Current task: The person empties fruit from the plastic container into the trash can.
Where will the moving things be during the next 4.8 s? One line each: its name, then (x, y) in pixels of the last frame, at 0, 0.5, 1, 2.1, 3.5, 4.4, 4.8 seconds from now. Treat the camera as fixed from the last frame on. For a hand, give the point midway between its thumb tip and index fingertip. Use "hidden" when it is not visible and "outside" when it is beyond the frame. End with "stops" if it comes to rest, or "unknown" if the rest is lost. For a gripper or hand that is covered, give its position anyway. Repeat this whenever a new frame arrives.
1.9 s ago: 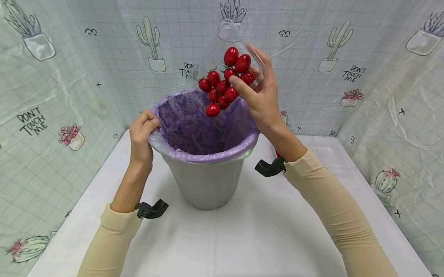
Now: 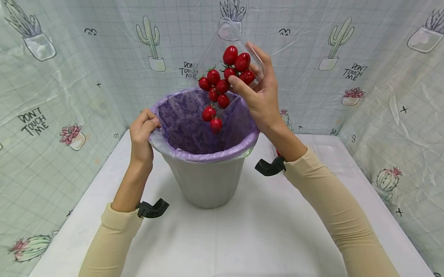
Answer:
clear plastic container: (226, 68) (226, 68) (226, 69) (225, 65) (228, 65) (332, 63) (348, 90)
bunch of red cherry tomatoes: (225, 78) (227, 76) (227, 76) (220, 86) hidden hidden hidden
right hand: (239, 61) (239, 61) (239, 61) (239, 59) (244, 56) (341, 50) (360, 82)

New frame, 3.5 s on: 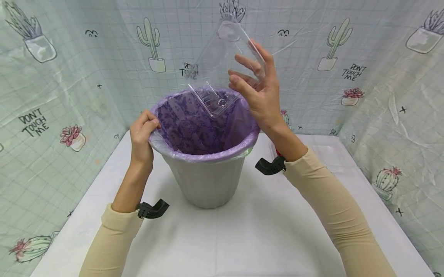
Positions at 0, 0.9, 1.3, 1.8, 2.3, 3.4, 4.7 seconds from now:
clear plastic container: (226, 68) (328, 66) (344, 92) (340, 131) (311, 158) (304, 204) (305, 207)
right hand: (242, 59) (337, 54) (356, 84) (355, 112) (333, 137) (306, 183) (308, 166)

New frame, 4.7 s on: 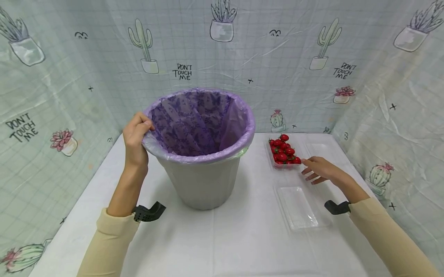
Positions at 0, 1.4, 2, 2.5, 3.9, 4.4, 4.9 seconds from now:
clear plastic container: (284, 153) (287, 149) (284, 143) (283, 144) (292, 123) (298, 108) (301, 87)
bunch of red cherry tomatoes: (283, 151) (285, 146) (282, 140) (282, 141) (291, 121) (296, 106) (298, 86)
right hand: (303, 164) (300, 148) (300, 139) (299, 134) (307, 105) (315, 89) (317, 68)

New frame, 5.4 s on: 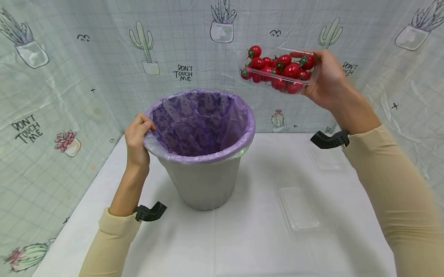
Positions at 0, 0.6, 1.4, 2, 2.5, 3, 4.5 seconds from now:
clear plastic container: (280, 72) (247, 78) (216, 91) (214, 88) (211, 85) stops
bunch of red cherry tomatoes: (277, 70) (244, 76) (218, 89) (216, 86) stops
right hand: (300, 50) (264, 55) (239, 69) (235, 66) (234, 63) stops

